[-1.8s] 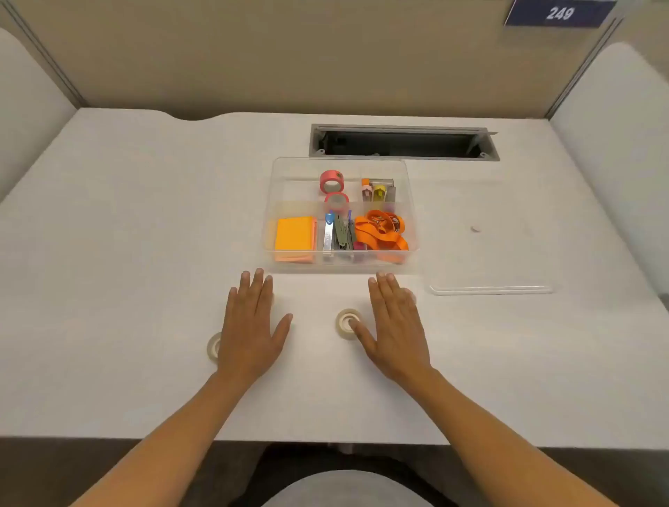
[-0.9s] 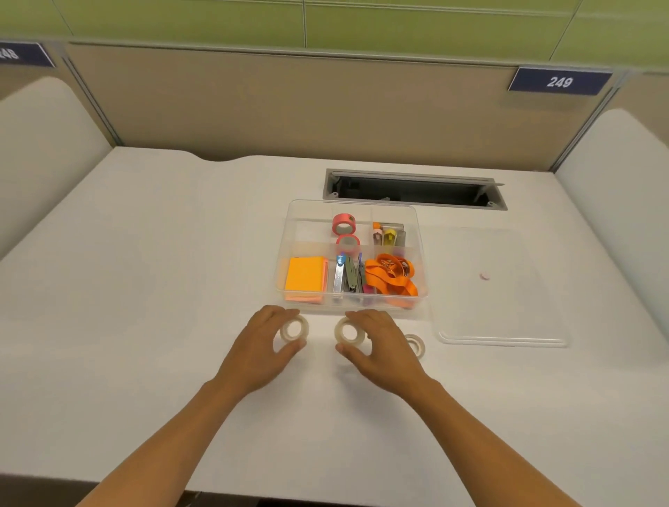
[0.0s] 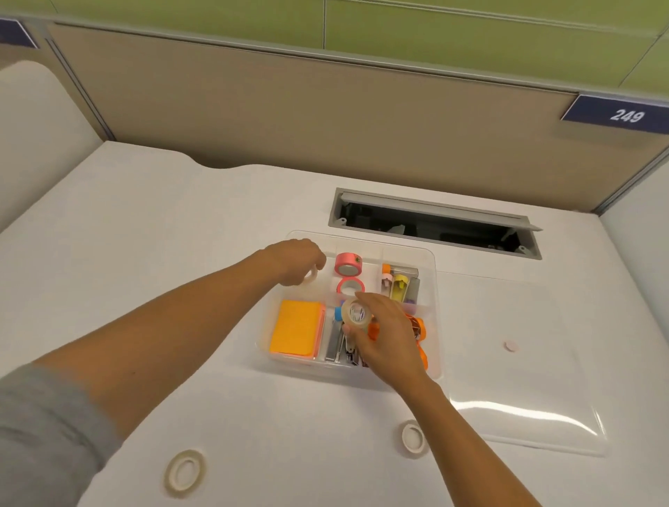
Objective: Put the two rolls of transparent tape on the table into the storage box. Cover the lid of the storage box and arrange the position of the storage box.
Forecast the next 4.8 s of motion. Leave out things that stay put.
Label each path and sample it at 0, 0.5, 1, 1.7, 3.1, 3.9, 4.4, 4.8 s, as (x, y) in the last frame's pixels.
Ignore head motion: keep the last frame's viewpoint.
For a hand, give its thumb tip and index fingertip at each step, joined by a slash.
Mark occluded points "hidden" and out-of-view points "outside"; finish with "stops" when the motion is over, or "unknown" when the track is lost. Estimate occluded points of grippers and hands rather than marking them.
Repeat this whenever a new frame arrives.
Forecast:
transparent tape roll: (358, 313) (345, 289) (305, 278) (301, 280) stops
transparent tape roll: (185, 473) (185, 473) (185, 473) (185, 473) (185, 473) (203, 459) (264, 343) (314, 250)
transparent tape roll: (413, 438) (413, 438) (413, 438) (413, 438) (413, 438) (401, 440) (370, 373) (370, 343)
left hand: (300, 278)/(320, 263) (304, 261)/(319, 247) (275, 276)/(275, 262) (278, 279)/(276, 261) (238, 376)/(229, 351) (221, 458)/(218, 429) (284, 346)/(277, 320) (325, 257)/(314, 236)
right hand: (346, 322)/(356, 292) (334, 301)/(339, 268) (314, 282)/(293, 265) (307, 284)/(287, 272) (368, 381)/(369, 352) (389, 455)/(398, 415) (360, 389)/(366, 355) (359, 358)/(368, 326)

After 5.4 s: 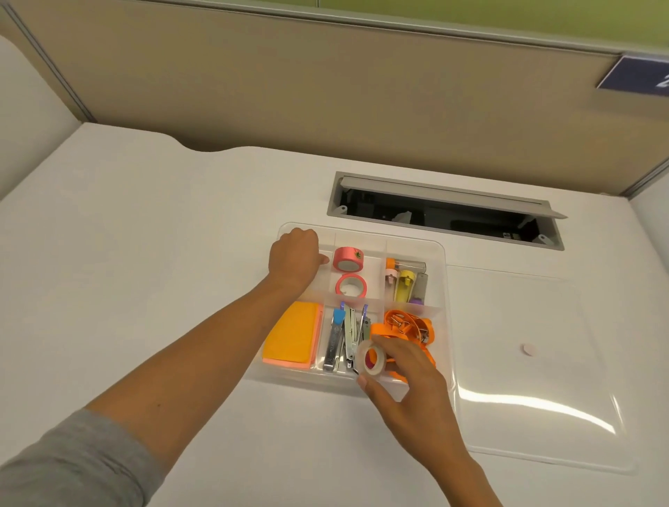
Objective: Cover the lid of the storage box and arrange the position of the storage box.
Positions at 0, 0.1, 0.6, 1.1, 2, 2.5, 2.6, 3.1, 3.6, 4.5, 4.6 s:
transparent tape roll: (371, 358) (370, 353) (328, 264) (303, 255) stops
left hand: (325, 251)/(309, 249) (321, 243)/(307, 241) (243, 290)/(238, 275) (250, 295)/(244, 274) (249, 295)/(243, 274) (250, 295)/(244, 274) (249, 295)/(244, 274) (251, 295)/(245, 275) (244, 298)/(253, 280) (262, 326)/(270, 312) (262, 325)/(270, 312)
right hand: (358, 379)/(371, 339) (358, 375)/(368, 335) (326, 283)/(321, 248) (311, 263)/(295, 243) (313, 265)/(308, 252) (312, 263)/(307, 250) (313, 261)/(306, 250) (319, 257)/(306, 236) (457, 308)/(464, 295) (565, 473)/(616, 470) (563, 474)/(620, 477)

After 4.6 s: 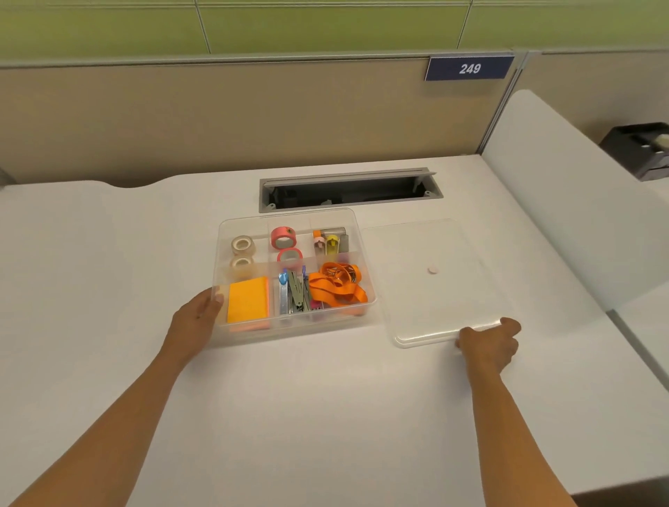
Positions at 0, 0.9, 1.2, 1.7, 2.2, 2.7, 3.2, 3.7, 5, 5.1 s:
clear plastic lid: (436, 276) (426, 263) (430, 199) (300, 214) (297, 249) (296, 259) (292, 263) stops
left hand: (220, 294)/(225, 288) (219, 293)/(222, 287) (217, 287)/(213, 283) (156, 229)/(209, 238) (207, 275)/(214, 262) (216, 283)/(217, 272) (216, 290)/(214, 282) (215, 292)/(209, 280) (247, 252)/(226, 233) (248, 249)/(228, 231)
right hand: (467, 336)/(500, 324) (458, 293)/(477, 289) (463, 249)/(476, 247) (387, 243)/(382, 226) (385, 268)/(384, 242) (384, 269)/(376, 261) (369, 274)/(370, 262) (372, 276)/(370, 270) (340, 247)/(356, 229) (341, 243)/(356, 227)

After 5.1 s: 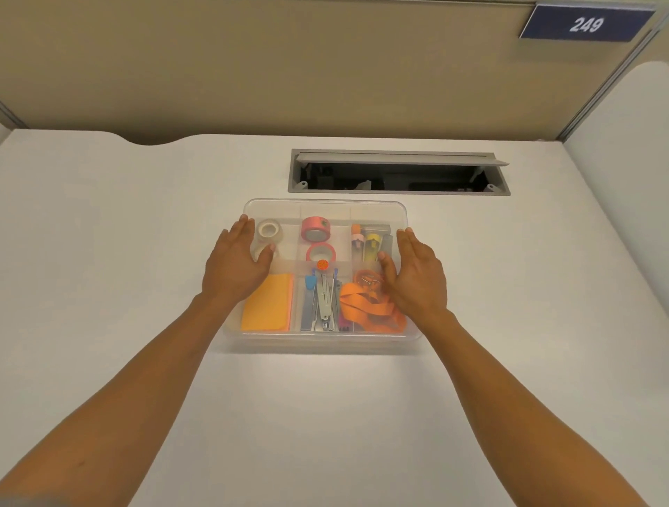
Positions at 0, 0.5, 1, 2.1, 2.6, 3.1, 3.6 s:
left hand: (269, 246)/(248, 219) (251, 221)/(239, 201) (256, 221)/(249, 202) (226, 264)/(206, 266) (233, 298)/(225, 297) (236, 287)/(206, 267) (252, 297)/(220, 253)
right hand: (383, 252)/(402, 231) (390, 226)/(399, 205) (387, 225)/(399, 204) (411, 290)/(419, 291) (415, 297)/(409, 317) (422, 286)/(441, 273) (386, 279)/(417, 237)

